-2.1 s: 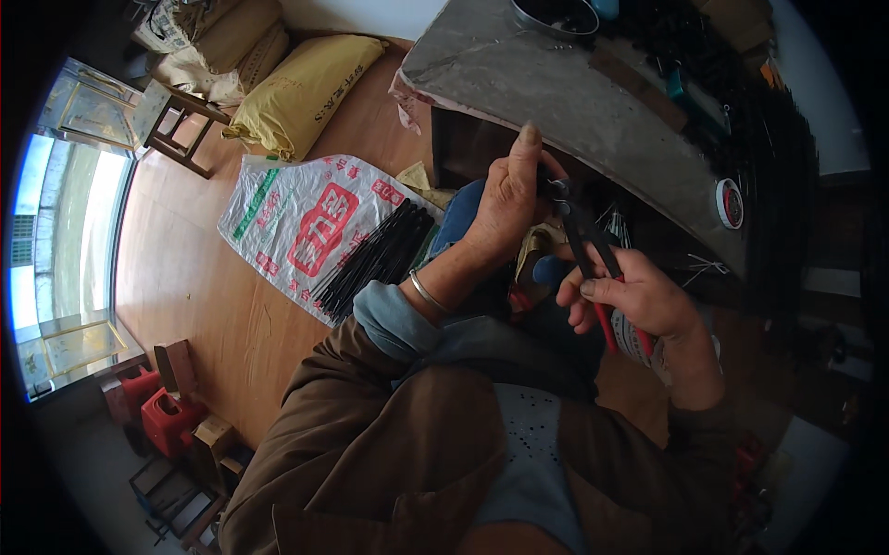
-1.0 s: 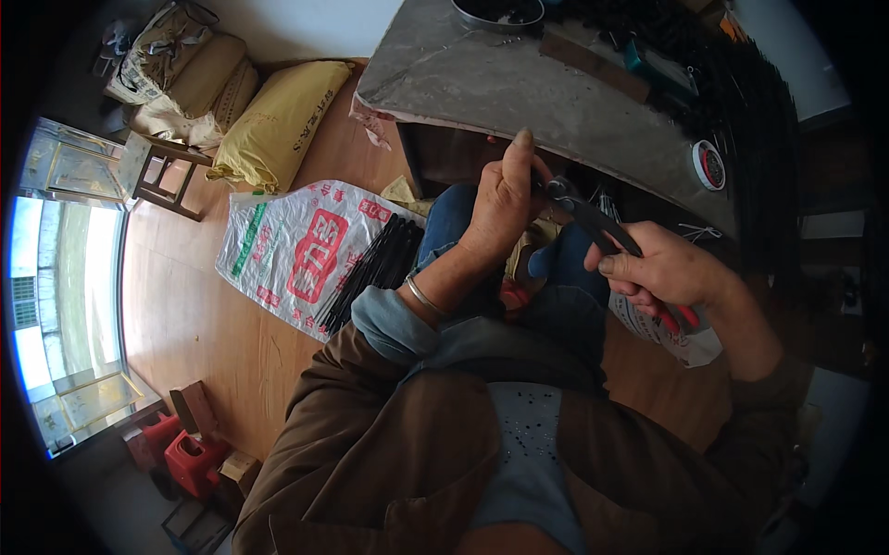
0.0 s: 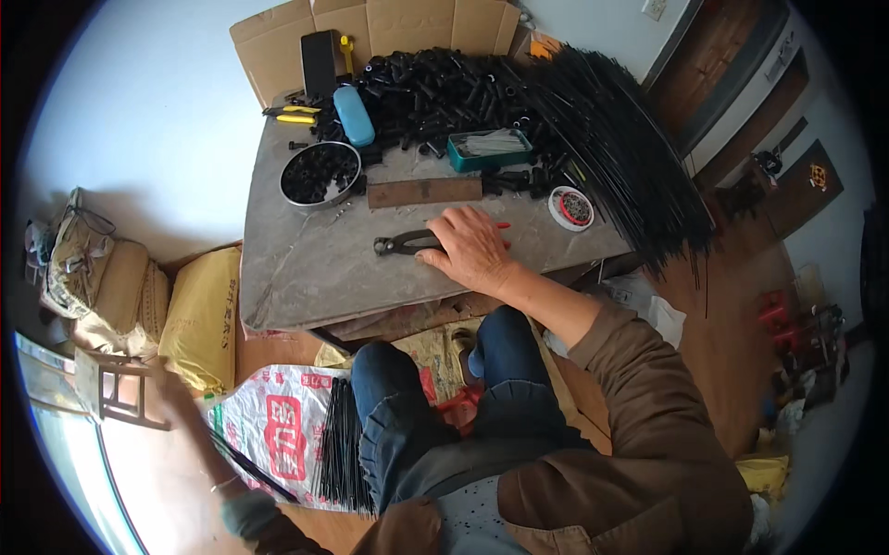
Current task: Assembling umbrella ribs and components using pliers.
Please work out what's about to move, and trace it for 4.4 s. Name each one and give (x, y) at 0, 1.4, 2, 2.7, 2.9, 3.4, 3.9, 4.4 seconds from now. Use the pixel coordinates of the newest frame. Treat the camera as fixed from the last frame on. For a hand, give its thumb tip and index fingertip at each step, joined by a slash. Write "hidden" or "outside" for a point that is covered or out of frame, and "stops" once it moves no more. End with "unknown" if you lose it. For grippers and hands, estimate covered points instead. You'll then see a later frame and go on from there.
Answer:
red-handled pliers: (436, 240) (446, 238) (446, 238) (446, 238) (446, 238) (446, 238) (446, 238) (469, 238)
bundle of black umbrella ribs: hidden (615, 105) (600, 35) (368, 85) (337, 66) (333, 122) (365, 151) (376, 199)
left hand: (171, 368)/(169, 353) (294, 402)/(299, 405) (286, 358)/(289, 347) (470, 76)/(516, 104) (403, 31)/(420, 50) (334, 59)/(351, 75) (330, 67)/(366, 78) (377, 148)/(399, 132)
right hand: (434, 255)/(445, 228) (621, 112)/(628, 106) (631, 47)/(632, 44) (495, 95)/(501, 75) (464, 188)/(465, 181) (379, 232)/(381, 236) (420, 262)/(407, 240) (483, 252)/(483, 226)

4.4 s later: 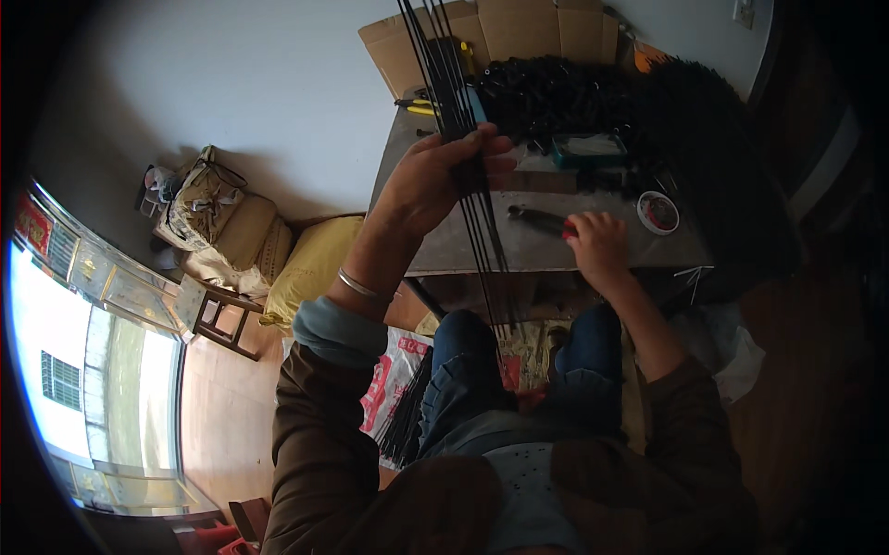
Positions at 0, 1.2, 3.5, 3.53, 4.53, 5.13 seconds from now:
red-handled pliers: (560, 226) (586, 229) stops
bundle of black umbrella ribs: (469, 173) (519, 217) (516, 205) (517, 205) (512, 216) (512, 217)
left hand: (470, 135)/(490, 125) (528, 265)/(530, 242) (538, 190)/(545, 178) (541, 193)/(547, 180) (537, 203)/(554, 179) (539, 203)/(551, 187)
right hand: (572, 242)/(573, 218) (509, 164)/(487, 166) (555, 164)/(553, 160) (557, 162)/(555, 159) (547, 178)/(544, 169) (536, 182)/(545, 169)

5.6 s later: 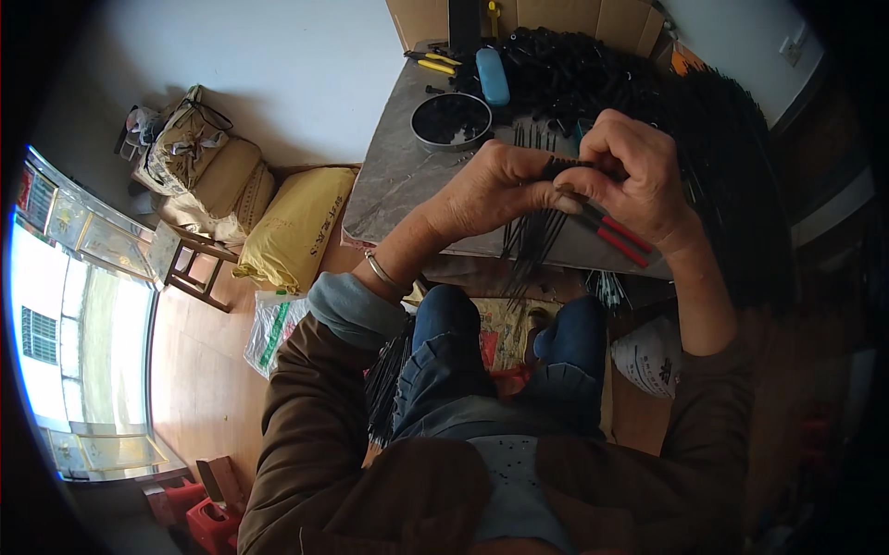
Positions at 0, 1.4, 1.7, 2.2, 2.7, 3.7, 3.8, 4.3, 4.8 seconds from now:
bundle of black umbrella ribs: (539, 211) (536, 217) (533, 224) (537, 229) (526, 235) hidden hidden hidden hidden
thin metal wire: (564, 164) (521, 152) (534, 134) (574, 134) (581, 210) hidden hidden hidden hidden
left hand: (568, 209)/(573, 181) (545, 265)/(560, 209) (542, 269)/(545, 194) (535, 282)/(540, 207) (535, 292)/(541, 217) unknown
right hand: (561, 176)/(595, 159) (525, 149)/(541, 146) (535, 139)/(546, 137) (626, 89)/(623, 94) (625, 132)/(629, 135) (560, 150)/(551, 144) (559, 148)/(550, 143) (558, 149)/(549, 143) (550, 144)/(545, 141)

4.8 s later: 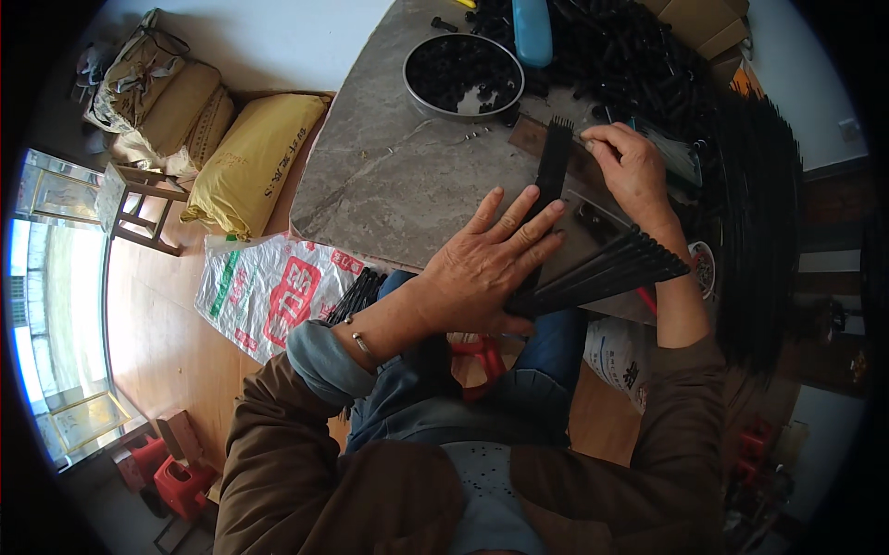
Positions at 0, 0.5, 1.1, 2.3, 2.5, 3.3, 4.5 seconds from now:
thin metal wire: hidden (668, 238) (672, 229) (668, 205) (668, 201) (666, 186) (625, 234)
thin metal wire: (582, 143) (581, 144) (580, 132) (610, 121) (608, 127) (607, 125) hidden
right hand: (594, 140)/(587, 132) (596, 141)/(590, 136) (590, 132)/(588, 126) (614, 138)/(612, 132) (611, 146)/(605, 144) (608, 138)/(603, 133) (685, 135)/(687, 133)

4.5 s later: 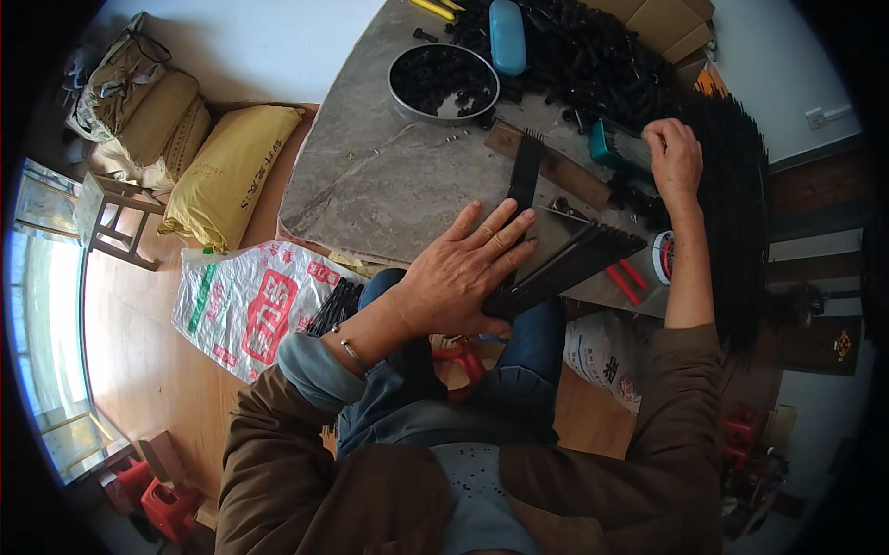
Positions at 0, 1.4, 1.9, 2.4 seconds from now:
right hand: (650, 133)/(651, 131) (559, 143)/(555, 139) (560, 140)/(555, 137) (555, 136)/(550, 131)

